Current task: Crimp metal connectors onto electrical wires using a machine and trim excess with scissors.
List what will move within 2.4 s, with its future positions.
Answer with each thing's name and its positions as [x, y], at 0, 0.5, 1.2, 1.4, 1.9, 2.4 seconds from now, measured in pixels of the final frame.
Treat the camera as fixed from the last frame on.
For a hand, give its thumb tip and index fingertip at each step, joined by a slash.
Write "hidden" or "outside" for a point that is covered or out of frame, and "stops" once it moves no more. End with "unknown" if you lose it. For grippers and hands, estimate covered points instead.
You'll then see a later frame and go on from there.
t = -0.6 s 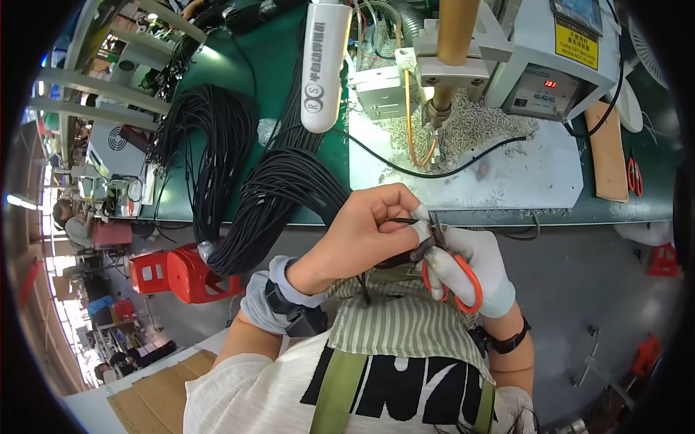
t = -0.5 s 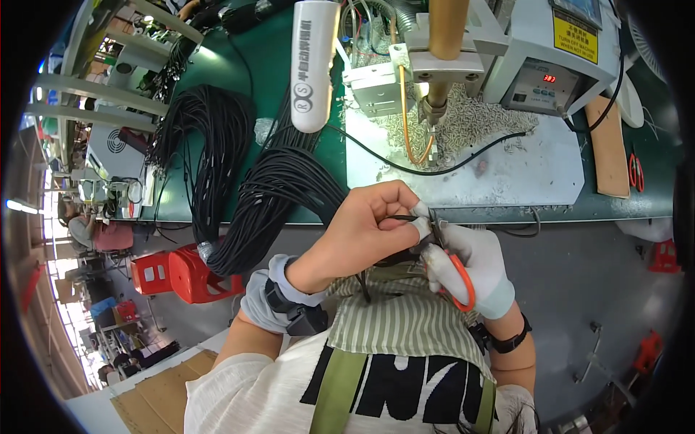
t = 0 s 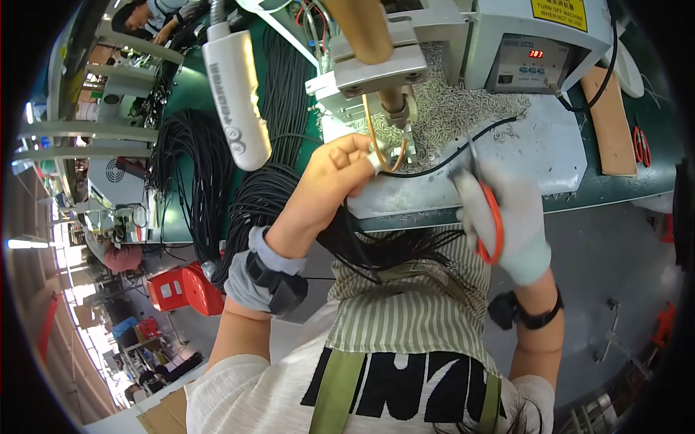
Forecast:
red-handled scissors: [485, 201] [440, 149] [439, 149] [439, 149] [543, 243] [558, 291]
single black cable: [350, 222] [360, 213] [360, 213] [358, 216] [400, 297] hidden
single black cable: [434, 168] [434, 168] [434, 168] [434, 168] [427, 214] hidden
left hand: [380, 168]/[381, 158] [382, 155]/[379, 154] [391, 151]/[386, 152] [391, 153]/[387, 151] [334, 238]/[329, 193] [381, 250]/[401, 242]
right hand: [456, 179]/[460, 195] [417, 135]/[434, 157] [415, 147]/[430, 155] [416, 138]/[431, 156] [532, 220]/[527, 219] [578, 262]/[566, 241]

